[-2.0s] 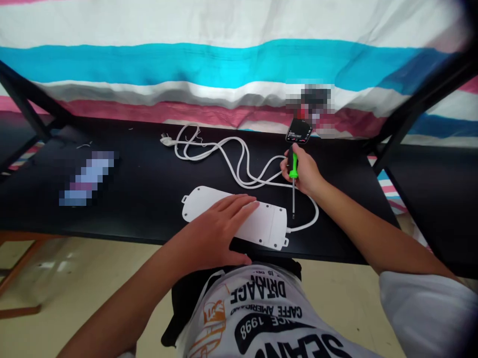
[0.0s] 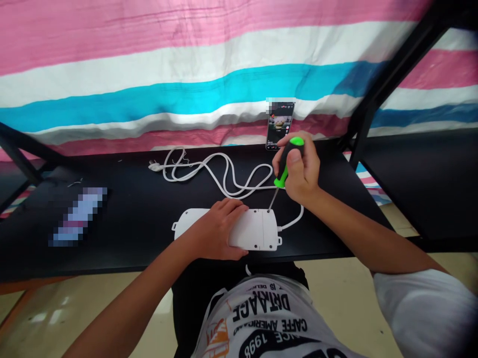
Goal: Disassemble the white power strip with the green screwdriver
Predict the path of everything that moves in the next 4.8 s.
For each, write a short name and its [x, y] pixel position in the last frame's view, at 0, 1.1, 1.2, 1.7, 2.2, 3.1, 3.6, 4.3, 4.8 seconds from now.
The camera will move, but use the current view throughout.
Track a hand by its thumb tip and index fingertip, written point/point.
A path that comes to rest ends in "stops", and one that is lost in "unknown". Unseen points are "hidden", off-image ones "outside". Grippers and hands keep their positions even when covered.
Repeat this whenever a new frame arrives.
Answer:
green and black screwdriver: [283, 175] [320, 167] [315, 168] [293, 198] [282, 191] [296, 187] [325, 168] [324, 168] [326, 174]
white power strip back cover: [227, 230] [223, 232] [225, 230] [223, 214] [220, 209] [241, 195] [245, 189] stops
white power strip body with black sockets and cord: [227, 233] [223, 235] [225, 233] [223, 217] [220, 212] [241, 198] [245, 192] stops
left hand: [242, 251]/[250, 211] [243, 251]/[253, 213] [243, 250]/[253, 212] [246, 229]/[246, 195] [240, 225]/[242, 191] [254, 218]/[261, 188] [258, 216]/[265, 184] stops
right hand: [292, 147]/[280, 146] [349, 104]/[321, 134] [303, 134]/[301, 147] [264, 182]/[267, 186] [273, 205]/[271, 202] [289, 199]/[289, 198] [304, 145]/[308, 152] [379, 109]/[346, 143] [390, 148]/[330, 171]

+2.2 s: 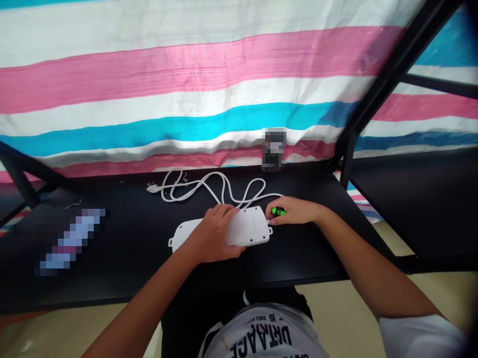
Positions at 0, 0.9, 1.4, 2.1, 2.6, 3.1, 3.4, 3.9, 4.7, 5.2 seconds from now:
green and black screwdriver: [279, 212] [293, 208] [317, 190] [315, 193] [315, 201] [310, 192] [323, 189] [320, 186] [304, 194] [291, 204]
white power strip back cover: [221, 233] [237, 225] [243, 223] stops
white power strip body with black sockets and cord: [221, 236] [237, 227] [243, 225] stops
left hand: [239, 247]/[241, 212] [253, 239]/[259, 209] [256, 237]/[263, 205] [259, 237]/[264, 206] [259, 238]/[265, 206] [260, 239]/[265, 206] [260, 239]/[264, 208] stops
right hand: [271, 226]/[269, 223] [286, 220]/[286, 218] [297, 170]/[301, 175] [352, 148]/[331, 172] [362, 182]/[319, 197] [343, 180]/[307, 192] [357, 151]/[332, 181] [353, 147]/[333, 166] [344, 164]/[314, 181] [316, 188]/[287, 206]

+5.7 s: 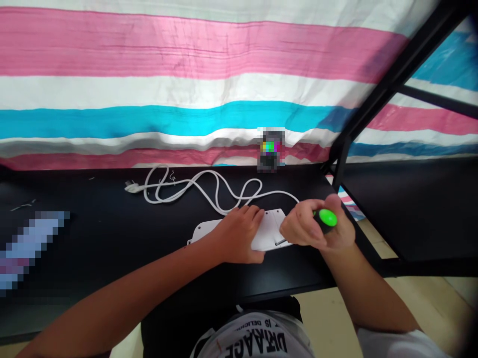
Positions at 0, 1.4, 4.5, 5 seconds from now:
green and black screwdriver: [317, 223] [294, 197] [151, 332] [148, 344]
white power strip back cover: [241, 233] [252, 226] hidden hidden
white power strip body with black sockets and cord: [241, 236] [253, 240] hidden hidden
right hand: [344, 190]/[321, 235] [279, 197]/[284, 199] [146, 320]/[149, 332] outside/[149, 327]

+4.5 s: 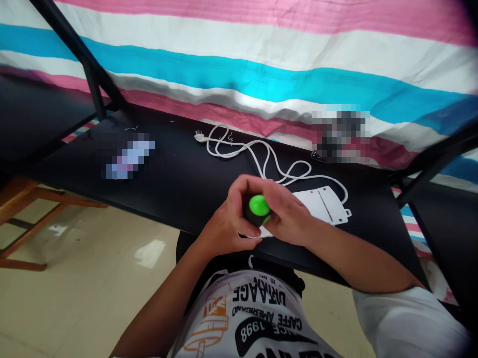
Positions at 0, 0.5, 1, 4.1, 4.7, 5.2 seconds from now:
green and black screwdriver: [256, 210] [251, 218] [259, 205] hidden [427, 125] [412, 129]
white power strip back cover: hidden hidden [293, 212] [208, 184] [211, 184] [200, 169]
right hand: [268, 194]/[244, 216] [271, 265]/[244, 212] [270, 209]/[255, 206] unknown

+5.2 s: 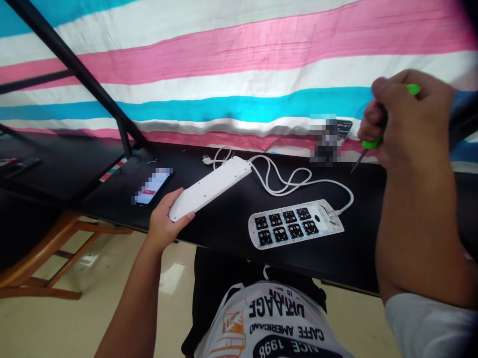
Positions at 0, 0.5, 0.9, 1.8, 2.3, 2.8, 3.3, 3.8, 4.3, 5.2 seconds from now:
green and black screwdriver: [379, 131] [267, 177] [266, 182] [255, 176] [245, 182] [244, 184] [291, 157] [306, 171] [313, 192] [313, 192]
white power strip back cover: [211, 188] [217, 191] [220, 200] [222, 195] [221, 197] stops
white power strip body with black sockets and cord: [295, 225] [295, 225] [295, 225] [295, 225] [295, 225] [295, 225] [295, 225] [295, 226] [284, 223] [280, 223]
small blue switch button: hidden hidden hidden [241, 186] [240, 186] [254, 176] [274, 163] [299, 171] [326, 171] [310, 208]
left hand: [193, 211]/[184, 190] [195, 212]/[191, 193] [196, 217]/[196, 203] [182, 204]/[187, 204] [192, 205]/[186, 192] [241, 202]/[233, 182] [239, 202]/[236, 188] [274, 256]/[268, 210] [252, 244]/[256, 207] [253, 239]/[256, 206]
right hand: [366, 88]/[388, 101] [261, 181]/[253, 169] [259, 185]/[257, 182] [251, 189]/[252, 183] [240, 191]/[239, 187] [239, 190]/[239, 187] [272, 169]/[272, 162] [295, 175]/[299, 170] [316, 174]/[317, 171] [305, 218]/[306, 221]

